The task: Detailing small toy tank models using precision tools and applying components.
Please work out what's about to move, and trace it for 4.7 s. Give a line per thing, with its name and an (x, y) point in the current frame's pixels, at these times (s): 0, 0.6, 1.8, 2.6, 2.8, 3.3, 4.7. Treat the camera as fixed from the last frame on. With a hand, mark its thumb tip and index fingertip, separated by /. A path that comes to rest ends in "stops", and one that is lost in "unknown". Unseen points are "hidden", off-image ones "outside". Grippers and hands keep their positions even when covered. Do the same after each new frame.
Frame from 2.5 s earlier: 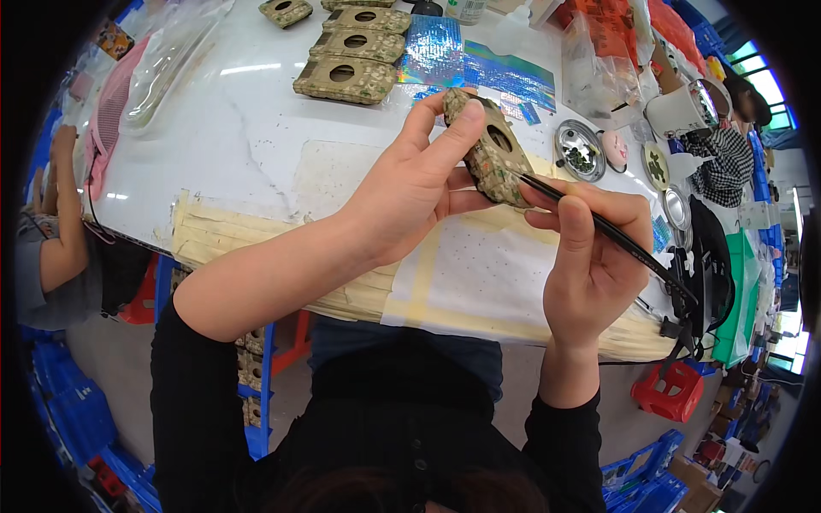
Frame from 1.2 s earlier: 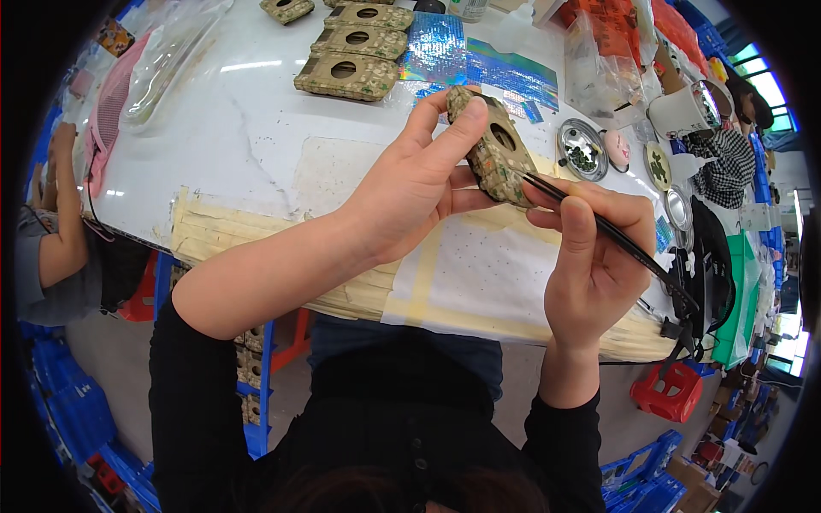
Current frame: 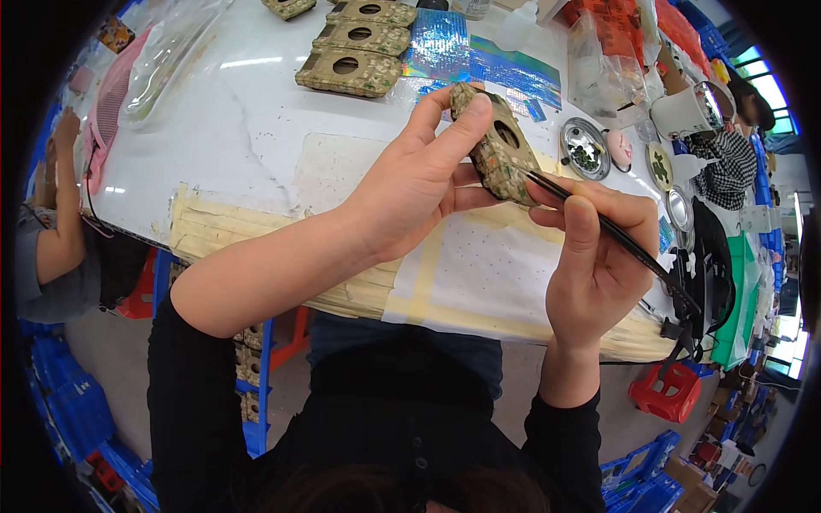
camouflage toy tank hull: (496, 144) hidden (503, 153) (517, 177) (518, 177) (516, 177) (499, 152)
black tweezers: (613, 231) (612, 231) (612, 252) (628, 244) (626, 245) (623, 244) (593, 313)
thin glue applicator with a yellowish handle: hidden hidden (585, 201) (574, 188) (572, 188) (570, 186) (586, 208)
right hand: (566, 200)/(576, 193) (566, 200)/(575, 195) (591, 214)/(607, 207) (593, 190)/(596, 186) (591, 189)/(594, 185) (586, 188)/(589, 184) (562, 300)/(565, 283)

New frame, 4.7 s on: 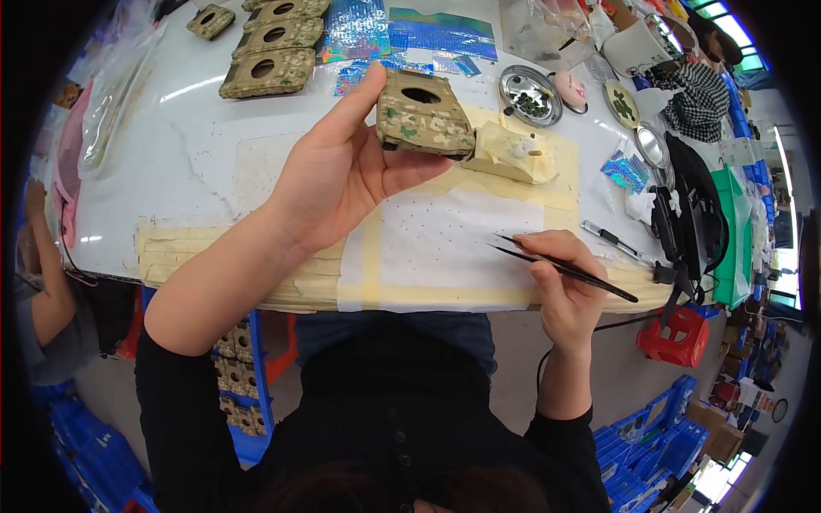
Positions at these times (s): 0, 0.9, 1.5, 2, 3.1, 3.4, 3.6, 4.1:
black tweezers: (567, 268) (562, 253) (528, 225) (519, 223) stops
left hand: (365, 68)/(434, 94) (364, 65)/(436, 89) (358, 64)/(430, 84) (349, 76)/(425, 85) (354, 57)/(425, 81) stops
right hand: (529, 260)/(530, 241) (531, 247)/(523, 235) (487, 207)/(484, 209) (476, 207)/(477, 211) stops

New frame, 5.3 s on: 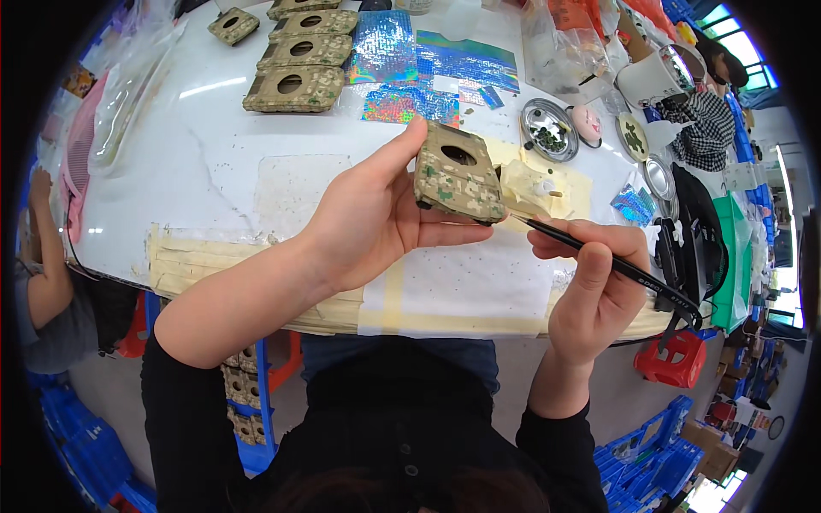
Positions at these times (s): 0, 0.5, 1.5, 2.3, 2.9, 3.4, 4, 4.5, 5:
camouflage toy tank hull: (458, 173) (468, 214) (462, 222) (462, 222) (462, 222) (463, 223) (457, 172) stops
black tweezers: (609, 260) (640, 219) (623, 210) (620, 217) (618, 225) (617, 228) (619, 244) (622, 243) (594, 219)
left hand: (412, 116)/(475, 151) (458, 127)/(495, 172) (468, 137)/(489, 213) (467, 138)/(485, 213) (467, 136)/(484, 215) (467, 138)/(485, 218) (418, 99)/(479, 146) (415, 102)/(473, 144) (419, 106)/(476, 143)
right hand: (590, 246)/(579, 231) (619, 214)/(581, 206) (537, 221)/(532, 203) (519, 231)/(529, 210) (508, 243)/(525, 214) (507, 244)/(527, 217) (576, 249)/(561, 203) (601, 246)/(583, 194) (563, 209)/(525, 174)

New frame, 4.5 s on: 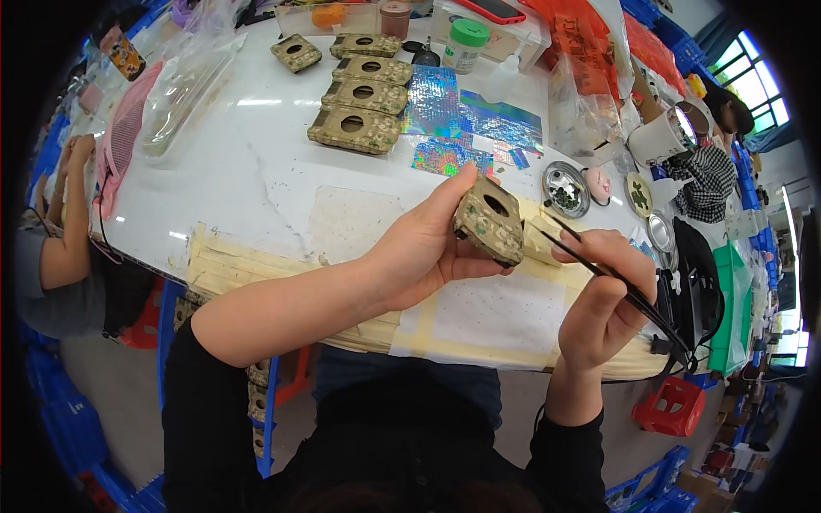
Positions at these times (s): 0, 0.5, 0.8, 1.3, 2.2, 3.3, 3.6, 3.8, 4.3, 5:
camouflage toy tank hull: (490, 221) (491, 223) (493, 225) (494, 226) (487, 223) (491, 232) (491, 231) (492, 230) (477, 201) hidden
black tweezers: (616, 281) (595, 264) (590, 261) (589, 258) (602, 293) (593, 273) (592, 271) (593, 271) (605, 282) (556, 299)
thin glue applicator with a yellowish handle: hidden hidden hidden hidden (565, 245) (547, 239) (543, 236) (544, 235) (572, 238) (572, 238)
left hand: (464, 161)/(504, 200) (467, 165)/(506, 199) (468, 163)/(510, 203) (470, 165)/(511, 202) (466, 166)/(500, 204) (470, 177)/(510, 211) (470, 177)/(509, 211) (468, 176)/(507, 212) (450, 153)/(491, 185) unknown
right hand: (600, 282)/(589, 245) (573, 255)/(547, 229) (568, 252)/(536, 233) (568, 247)/(538, 231) (583, 257)/(594, 245) (563, 239)/(562, 229) (560, 238)/(560, 230) (566, 236)/(562, 229) (593, 241)/(600, 241) (522, 297)/(522, 281)

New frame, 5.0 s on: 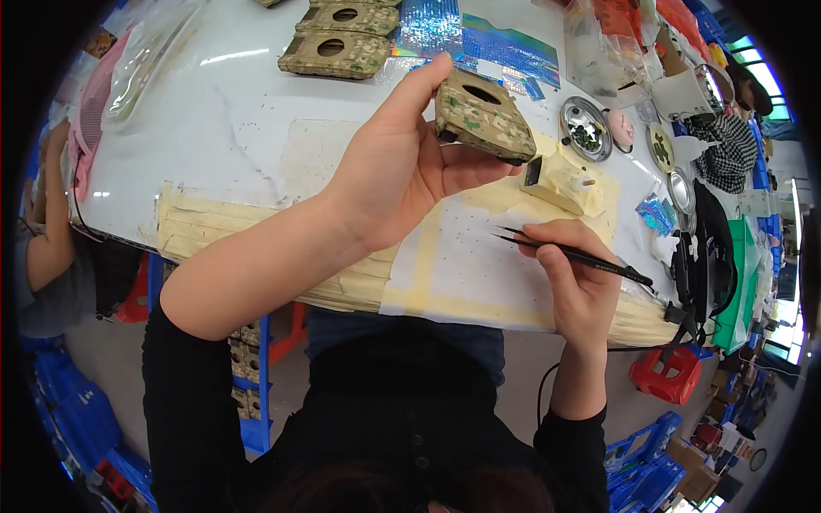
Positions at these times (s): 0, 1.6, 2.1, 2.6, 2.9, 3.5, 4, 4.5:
black tweezers: (576, 254) (571, 231) (570, 231) (569, 230) (567, 230) (569, 229) (570, 228) (639, 246)
right hand: (536, 248)/(536, 230) (537, 220)/(536, 223) stops

